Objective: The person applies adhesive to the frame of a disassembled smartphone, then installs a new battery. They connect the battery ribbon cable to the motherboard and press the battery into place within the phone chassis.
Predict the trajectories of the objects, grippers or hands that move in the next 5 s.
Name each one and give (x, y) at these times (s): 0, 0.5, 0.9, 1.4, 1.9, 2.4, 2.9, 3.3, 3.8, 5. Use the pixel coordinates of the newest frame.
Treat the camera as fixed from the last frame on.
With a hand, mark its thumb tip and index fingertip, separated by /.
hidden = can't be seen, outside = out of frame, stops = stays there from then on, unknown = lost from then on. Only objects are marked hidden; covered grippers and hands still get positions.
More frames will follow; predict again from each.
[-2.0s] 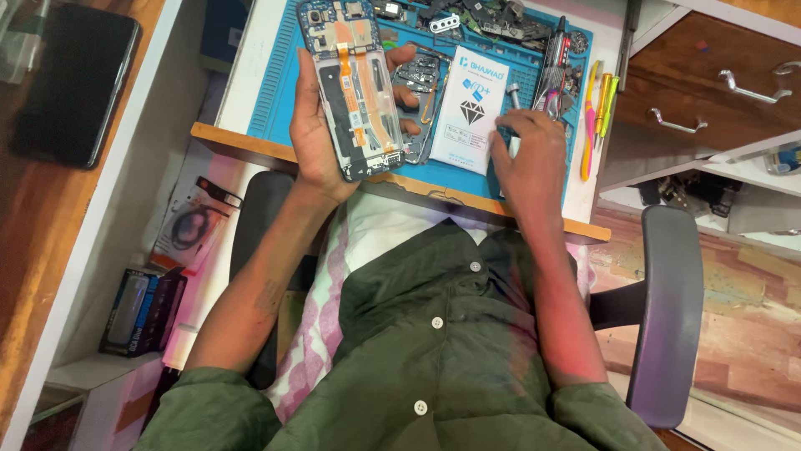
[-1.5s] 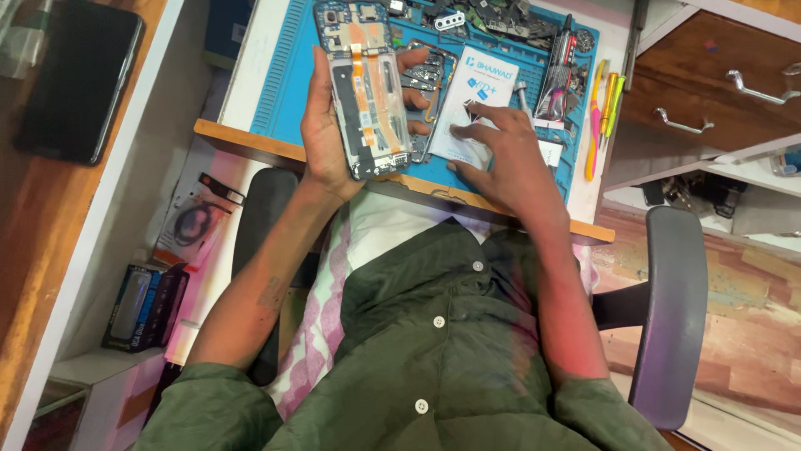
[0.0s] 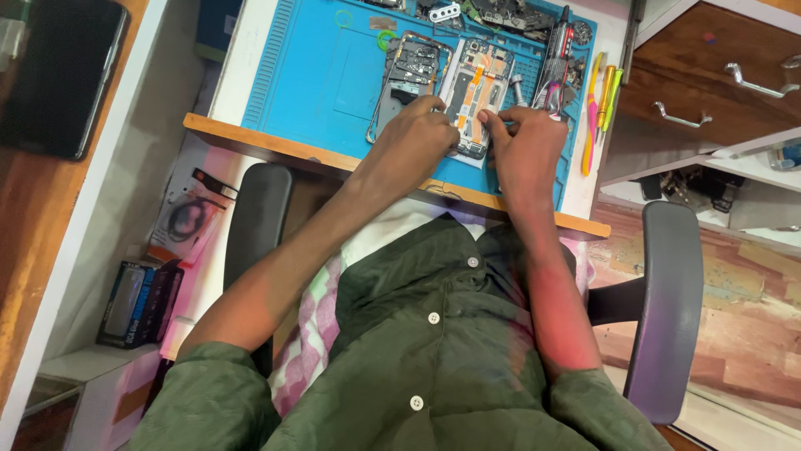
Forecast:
left hand: (437, 144)/(447, 142) (446, 155)/(454, 149) (446, 141)/(450, 114) (454, 144)/(443, 130) (453, 142)/(452, 131) (457, 142)/(460, 127) (455, 140)/(457, 131) (455, 143)/(457, 127) (455, 142)/(458, 125) (455, 134)/(456, 127)
right hand: (482, 114)/(493, 122) (477, 87)/(487, 68) (481, 89)/(493, 83) (450, 179)/(447, 167) stops

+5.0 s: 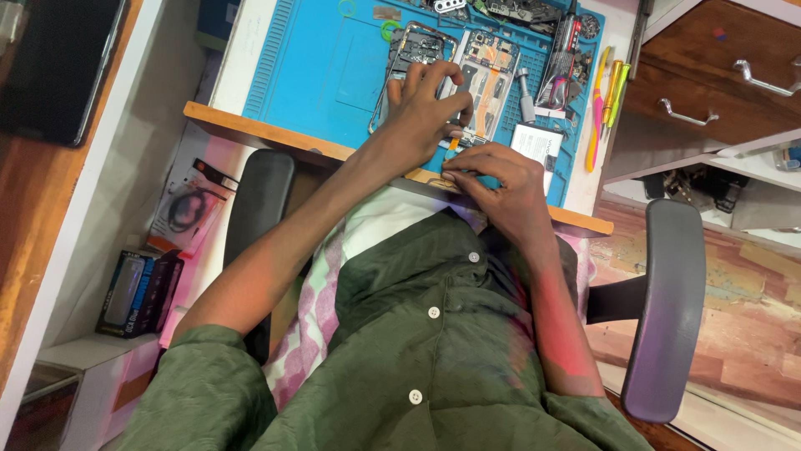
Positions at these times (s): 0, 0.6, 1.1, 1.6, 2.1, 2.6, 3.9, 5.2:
left hand: (459, 129)/(461, 121) (458, 132)/(461, 124) (460, 131)/(461, 123) (459, 131)/(463, 122) (456, 135)/(460, 120) (458, 131)/(461, 125) (460, 138)/(454, 128) (459, 146)/(452, 127)
right hand: (450, 176)/(451, 162) (450, 175)/(451, 164) (449, 176)/(450, 163) (450, 175)/(450, 162) (450, 176)/(450, 163) (450, 175)/(449, 164) (485, 129)/(489, 114) (470, 131)/(474, 124)

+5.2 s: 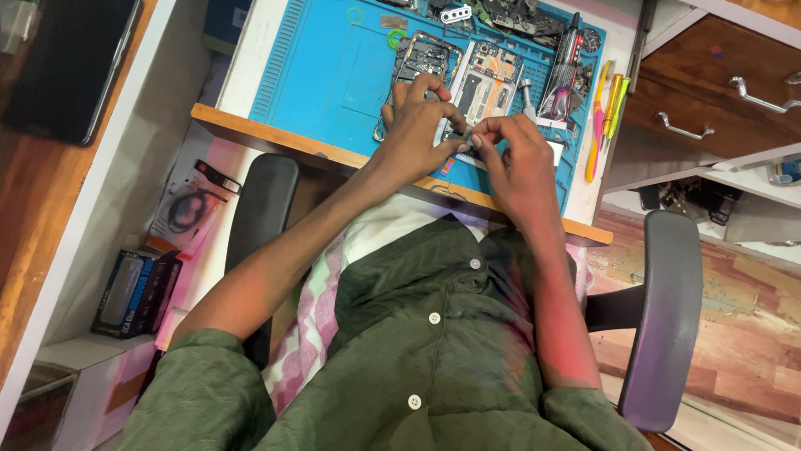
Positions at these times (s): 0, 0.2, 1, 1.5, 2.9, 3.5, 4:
left hand: (466, 153)/(459, 135) (466, 161)/(460, 135) (466, 159)/(461, 141) (462, 158)/(462, 140) (465, 160)/(462, 148) (463, 117)/(464, 124) (460, 140)/(457, 126)
right hand: (478, 139)/(481, 133) (510, 134)/(515, 126) (662, 121)/(674, 117) (476, 147)/(479, 125) (477, 157)/(487, 150) (729, 152)/(749, 125) (573, 121)/(573, 101)

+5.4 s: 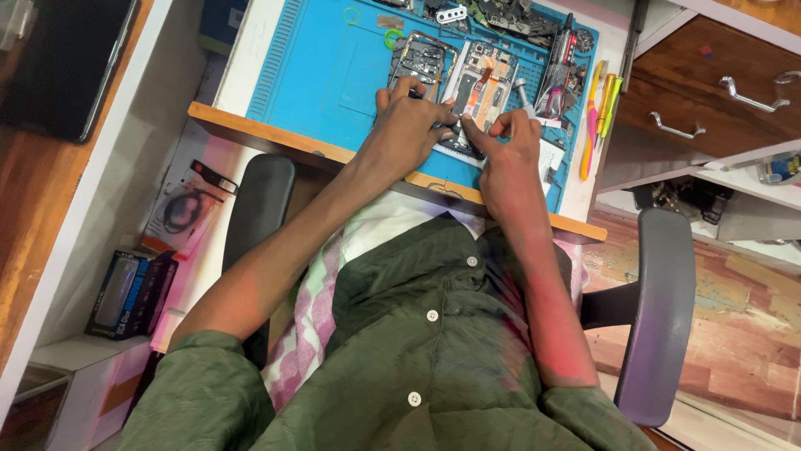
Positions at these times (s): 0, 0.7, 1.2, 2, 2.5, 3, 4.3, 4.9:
left hand: (450, 139)/(454, 117) (450, 133)/(458, 113) (449, 132)/(454, 120) (438, 128)/(461, 127) (434, 134)/(459, 122) (445, 132)/(463, 111) (470, 146)/(478, 104) (487, 130)/(491, 84)
right hand: (497, 162)/(462, 122) (478, 94)/(486, 88) (485, 92)/(492, 88) (477, 87)/(491, 82) (479, 85)/(492, 83) (479, 87)/(492, 83) (501, 89)/(508, 60) (498, 95)/(509, 63)

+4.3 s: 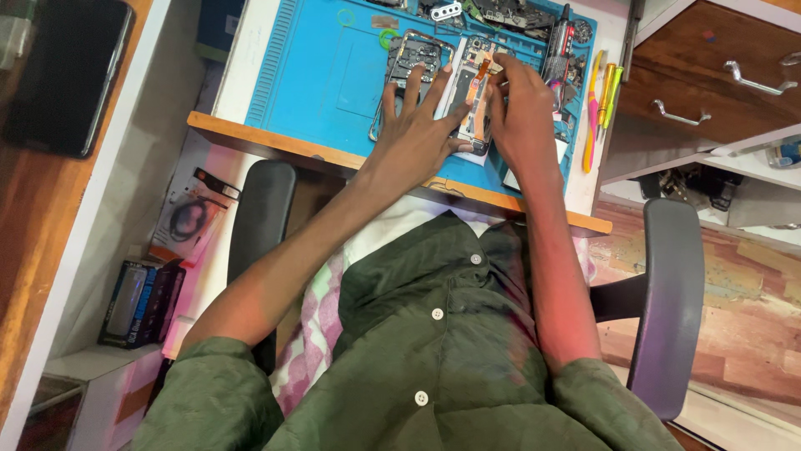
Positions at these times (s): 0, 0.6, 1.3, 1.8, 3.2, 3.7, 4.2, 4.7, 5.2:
opened smartphone chassis with orange ribbon cables: (477, 95) (478, 95) (479, 94) (480, 104) (500, 131) (482, 137) (497, 93) (492, 95) (491, 98)
left hand: (463, 145)/(469, 103) (479, 128)/(481, 81) (479, 118)/(482, 78) (472, 125)/(484, 83) (482, 159)/(471, 99) (469, 118)/(483, 83) (474, 90)/(479, 17) (469, 87)/(478, 4) (475, 94)/(479, 17)
right hand: (491, 86)/(496, 57) (489, 93)/(498, 60) (489, 93)/(498, 63) (488, 91)/(495, 67) (522, 103)/(546, 75) (509, 78)/(528, 39) (507, 77)/(522, 51) (501, 83)/(512, 57) (497, 91)/(507, 61)

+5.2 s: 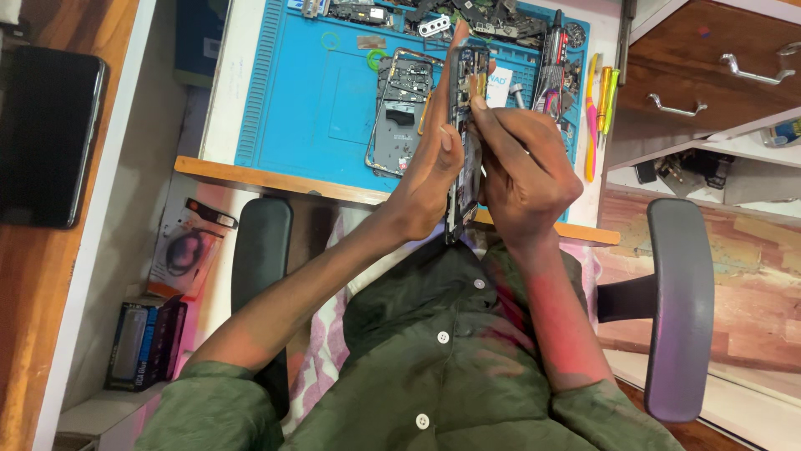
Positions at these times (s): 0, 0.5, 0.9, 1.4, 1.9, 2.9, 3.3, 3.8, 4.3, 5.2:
opened smartphone chassis with orange ribbon cables: (467, 140) (461, 144) (463, 142) (488, 157) (494, 161) (493, 160) (486, 150) (470, 131) (473, 133) (483, 125)
left hand: (447, 145)/(447, 53) (453, 139)/(453, 66) (435, 114)/(460, 68) (465, 134)/(492, 88) (469, 148)/(508, 85) (488, 159)/(497, 88) (482, 141)/(485, 77) (469, 129)/(457, 64) (471, 136)/(451, 75) (482, 147)/(464, 84)
right hand: (474, 128)/(481, 102) (470, 140)/(471, 107) (489, 135)/(480, 98) (488, 155)/(522, 54) (493, 153)/(517, 99) (507, 129)/(519, 97) (532, 117)/(553, 63) (486, 152)/(502, 136) (491, 150)/(501, 147) (496, 136)/(511, 122)

